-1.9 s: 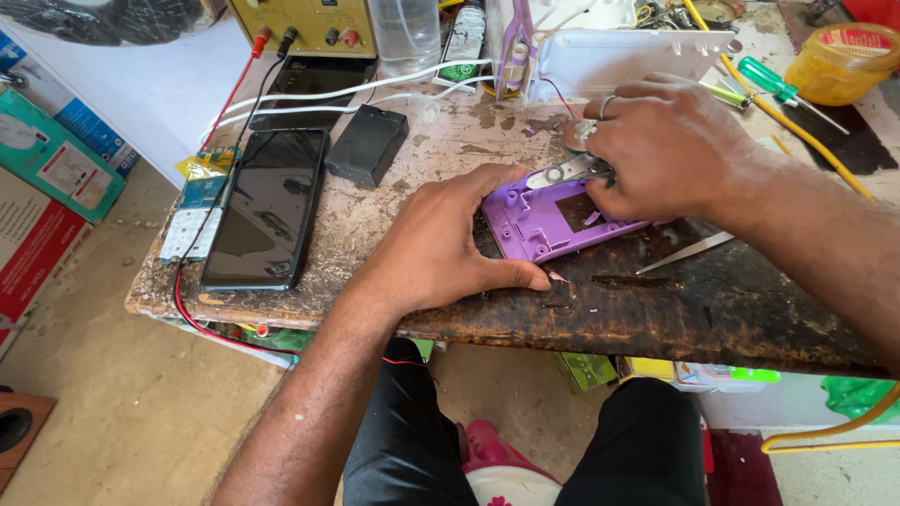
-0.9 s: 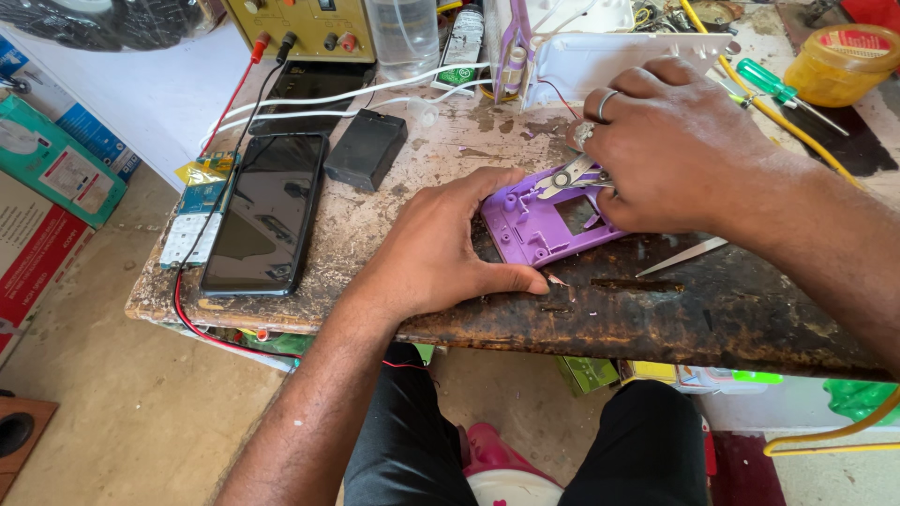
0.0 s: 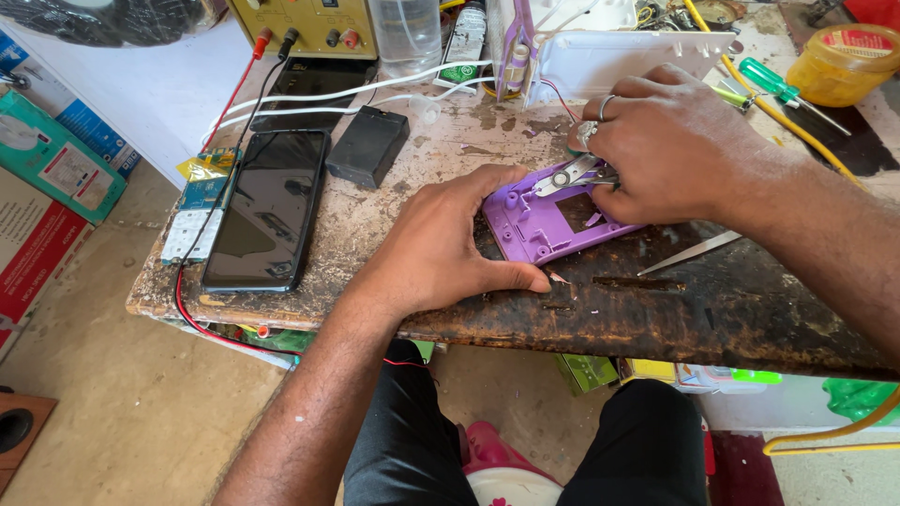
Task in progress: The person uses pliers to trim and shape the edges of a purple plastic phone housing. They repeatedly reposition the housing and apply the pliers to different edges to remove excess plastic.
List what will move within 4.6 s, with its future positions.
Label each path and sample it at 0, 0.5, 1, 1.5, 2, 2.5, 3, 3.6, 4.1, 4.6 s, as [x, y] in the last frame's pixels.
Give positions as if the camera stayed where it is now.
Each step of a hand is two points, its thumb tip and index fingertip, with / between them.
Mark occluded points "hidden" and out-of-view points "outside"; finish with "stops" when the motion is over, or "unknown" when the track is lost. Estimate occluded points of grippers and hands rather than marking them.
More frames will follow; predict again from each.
purple plastic housing: [577, 211] [579, 213] [589, 207] [567, 211] [590, 206] stops
green-handled cutting pliers: [588, 171] [582, 167] [614, 128] [595, 155] [597, 133] [573, 112] [555, 108] [555, 103] [549, 95] [586, 104]
left hand: [547, 296]/[519, 167] [551, 296]/[523, 166] [547, 289]/[540, 177] [543, 299]/[499, 195] [535, 280]/[520, 161] [537, 267]/[529, 180] [535, 260]/[525, 192] [533, 261]/[524, 193] [531, 265]/[533, 192] [533, 267]/[523, 167]
right hand: [601, 190]/[577, 145] [578, 188]/[566, 139] [619, 163]/[613, 98] [592, 190]/[593, 123] [616, 99]/[616, 96] [561, 122]/[570, 121] [552, 120]/[564, 113] [547, 112]/[560, 113] [545, 95]/[546, 102] [590, 77]/[598, 79]

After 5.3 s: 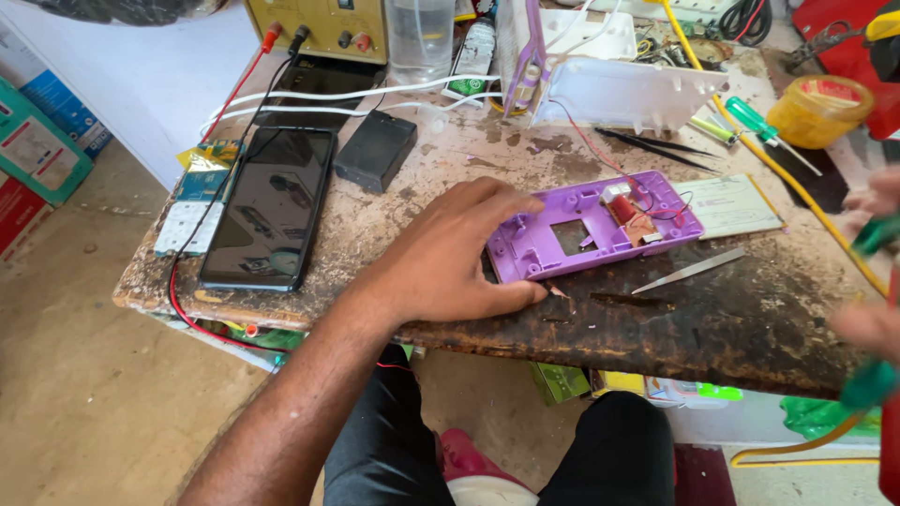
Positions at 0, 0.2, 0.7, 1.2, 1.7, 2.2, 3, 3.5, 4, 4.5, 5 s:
purple plastic housing: [593, 226] [593, 227] [592, 219] [593, 217] [595, 215] [601, 188] [600, 167] [597, 166] stops
green-handled cutting pliers: [803, 262] [876, 308] [850, 281] [818, 275] [816, 317] [635, 326] [619, 313] [614, 306] [606, 309] stops
left hand: [534, 298]/[535, 202] [536, 301]/[535, 220] [536, 315]/[545, 260] [536, 312]/[531, 257] [537, 311]/[523, 243] [546, 295]/[560, 195] [541, 270]/[578, 206] [542, 270]/[580, 206] [540, 266]/[574, 204] [538, 269]/[574, 203] [539, 260]/[571, 199]

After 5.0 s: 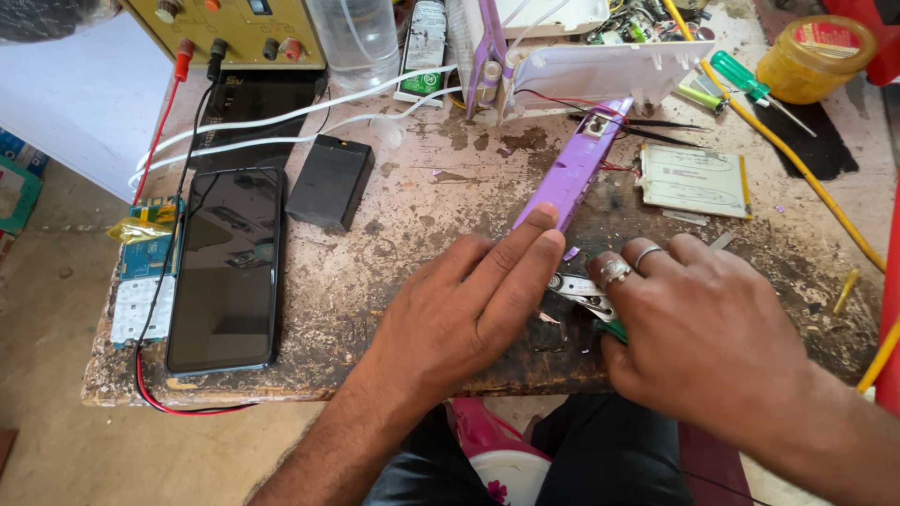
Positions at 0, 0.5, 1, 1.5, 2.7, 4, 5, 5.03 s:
green-handled cutting pliers: [598, 299] [602, 297] [602, 298] [606, 299] [584, 294] [630, 234] [642, 227] [642, 227]
right hand: [614, 340]/[616, 276] [618, 348]/[615, 256] [633, 334]/[630, 267] [625, 349]/[619, 253] [599, 341]/[606, 271] [660, 284]/[674, 221] [665, 274]/[647, 190] [668, 275]/[650, 194]

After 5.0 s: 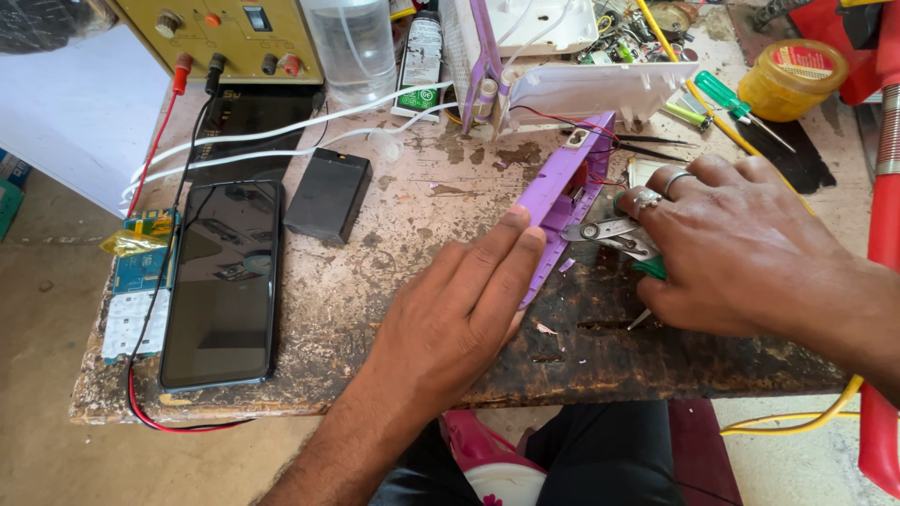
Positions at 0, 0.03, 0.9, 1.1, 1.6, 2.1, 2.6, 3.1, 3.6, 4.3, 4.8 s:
purple plastic housing: [560, 202] [560, 202] [545, 211] [544, 212] [553, 218] [547, 215] [541, 231] [538, 240] [543, 238] [546, 239] [543, 225]
green-handled cutting pliers: [633, 239] [633, 239] [622, 243] [622, 241] [639, 241] [663, 234] [660, 163] [641, 166] [611, 158] [648, 175] [589, 157]
left hand: [511, 310]/[534, 232] [512, 309]/[534, 231] [521, 310]/[507, 221] [523, 307]/[506, 218] [524, 311]/[502, 215] [524, 315]/[492, 210] [505, 313]/[453, 192] [492, 314]/[445, 175] [481, 305]/[468, 160] [499, 317]/[482, 163] [480, 283]/[486, 135]
right hand: [657, 285]/[637, 203] [659, 286]/[640, 206] [638, 278]/[634, 217] [640, 280]/[632, 217] [654, 282]/[637, 199] [676, 264]/[657, 234] [692, 166]/[644, 129] [662, 160]/[616, 147] [667, 163]/[581, 157] [669, 188]/[627, 170] [653, 147]/[612, 150]

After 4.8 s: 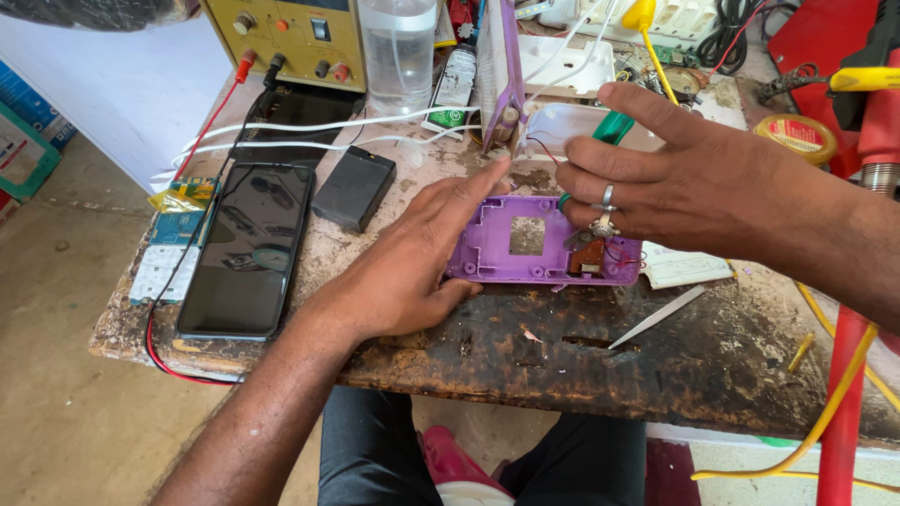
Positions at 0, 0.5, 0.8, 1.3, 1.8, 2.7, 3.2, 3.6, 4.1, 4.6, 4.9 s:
purple plastic housing: [543, 243] [542, 243] [543, 244] [544, 244] [545, 247] [554, 275] [599, 302] [610, 324] [639, 291] stops
green-handled cutting pliers: [593, 190] [585, 194] [587, 190] [586, 192] [592, 182] [797, 280] [699, 379] [671, 415] [766, 398] [703, 293] [680, 281]
left hand: [479, 289]/[503, 154] [480, 287]/[500, 153] [479, 287]/[502, 154] [481, 289]/[504, 157] [478, 288]/[502, 156] [539, 374]/[510, 226] [645, 434]/[587, 291] [536, 333]/[655, 209] [584, 338]/[595, 234] [593, 347]/[595, 235] [596, 343]/[596, 230]
right hand: [652, 188]/[615, 186] [642, 190]/[592, 187] [641, 192]/[603, 185] [626, 196]/[581, 188] [618, 203]/[580, 195] [731, 321]/[760, 228] [660, 447]/[716, 355] [615, 450]/[713, 376] [698, 446]/[784, 356] [701, 352]/[725, 259] [687, 336]/[712, 262]

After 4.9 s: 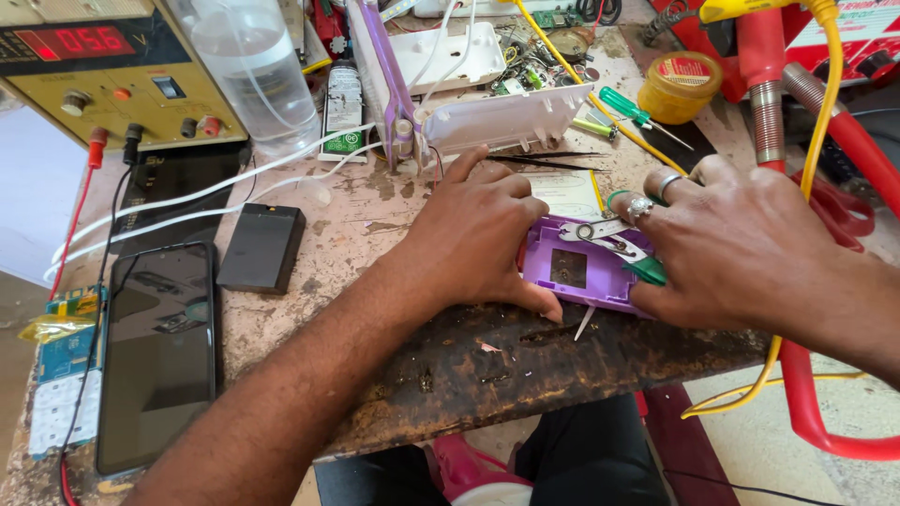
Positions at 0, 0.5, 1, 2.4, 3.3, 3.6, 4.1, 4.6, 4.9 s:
green-handled cutting pliers: [619, 242] [614, 230] [607, 233] [615, 227] [608, 230] [617, 227] [610, 227] [612, 220] [614, 220]
left hand: [556, 330]/[527, 215] [550, 320]/[524, 218] [554, 314]/[531, 211] stops
right hand: [639, 294]/[643, 215] [637, 287]/[661, 227] [604, 285]/[654, 232] [635, 270]/[614, 183] [640, 277]/[655, 230] [627, 272]/[627, 211] [613, 279]/[640, 217] [641, 265]/[618, 189] [641, 261]/[643, 199]

